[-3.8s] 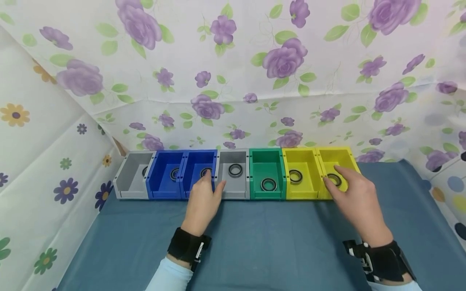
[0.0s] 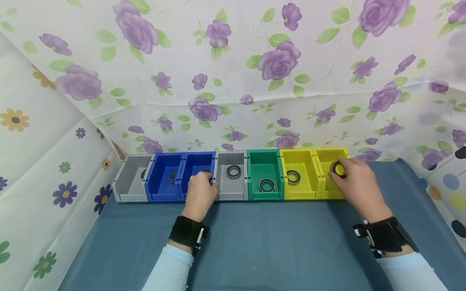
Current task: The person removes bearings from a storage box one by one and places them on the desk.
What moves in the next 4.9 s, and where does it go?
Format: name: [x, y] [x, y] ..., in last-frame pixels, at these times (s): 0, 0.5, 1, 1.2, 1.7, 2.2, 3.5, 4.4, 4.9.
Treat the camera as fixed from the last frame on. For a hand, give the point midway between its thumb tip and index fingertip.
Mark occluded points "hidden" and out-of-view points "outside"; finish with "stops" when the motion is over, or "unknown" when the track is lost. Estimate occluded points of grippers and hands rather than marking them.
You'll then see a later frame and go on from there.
black and silver ring bearing: [339, 169] [344, 185] [342, 202] [341, 206] [338, 210] [338, 210] hidden hidden [340, 212]
right hand: [328, 167] [331, 183] [329, 201] [327, 207] [326, 211] [325, 208] [299, 183] [283, 174] [284, 176]

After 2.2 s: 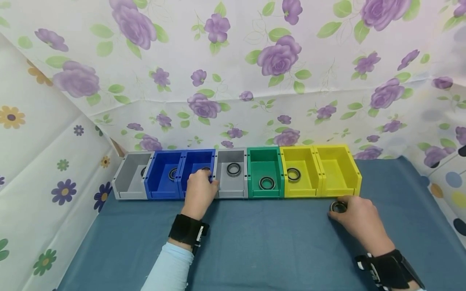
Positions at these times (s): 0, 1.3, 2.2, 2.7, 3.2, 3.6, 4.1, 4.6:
right hand: [325, 206] [300, 181] [284, 172] [284, 174] [285, 178] [286, 178] [285, 180] [285, 174]

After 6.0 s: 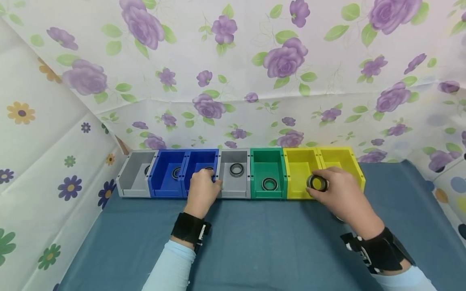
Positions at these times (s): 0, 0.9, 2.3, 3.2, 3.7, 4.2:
black and silver ring bearing: [317, 184] [321, 210] [318, 213] hidden hidden [320, 215]
right hand: [305, 181] [308, 211] [307, 213] [293, 193] [270, 177] [258, 173]

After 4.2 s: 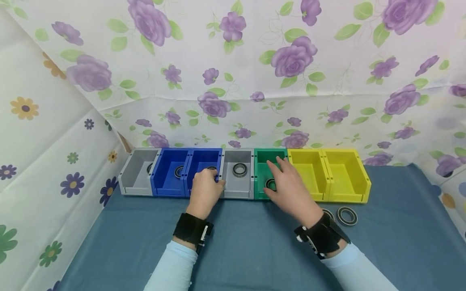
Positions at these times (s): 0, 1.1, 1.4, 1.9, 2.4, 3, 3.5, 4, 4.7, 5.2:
black and silver ring bearing: [272, 185] hidden hidden hidden [263, 179] [266, 175] [275, 173] [285, 192] [291, 213] [292, 216]
right hand: [262, 174] [259, 185] [260, 186] [261, 184] [260, 183] [259, 178] [266, 172] [276, 191] [283, 214] [284, 214]

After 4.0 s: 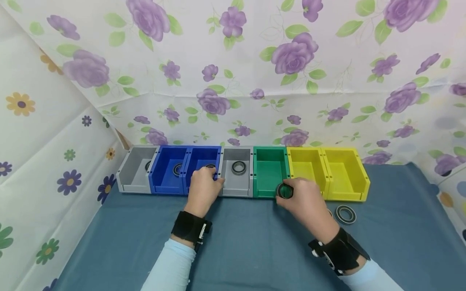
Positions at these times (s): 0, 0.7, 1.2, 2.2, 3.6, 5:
black and silver ring bearing: [285, 191] [290, 211] [291, 214] stops
left hand: [219, 173] [218, 173] [219, 173] [219, 173] [221, 169] [243, 168]
right hand: [276, 189] [282, 212] [283, 213] [280, 177] [281, 171] [281, 172]

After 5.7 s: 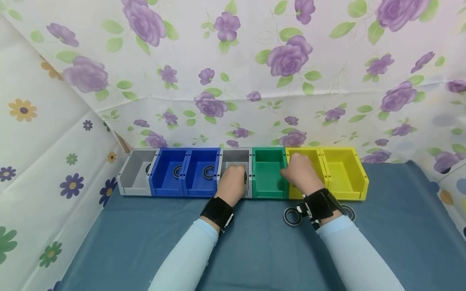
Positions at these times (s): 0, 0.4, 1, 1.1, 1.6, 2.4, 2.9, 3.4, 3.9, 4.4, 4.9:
black and silver ring bearing: [244, 175] [238, 168] [240, 173] [242, 174] [260, 194] [268, 214] stops
left hand: [241, 175] [237, 165] [243, 170] [245, 172] [262, 192] [268, 213] [267, 216] [264, 219] [252, 182] [208, 156] [209, 165]

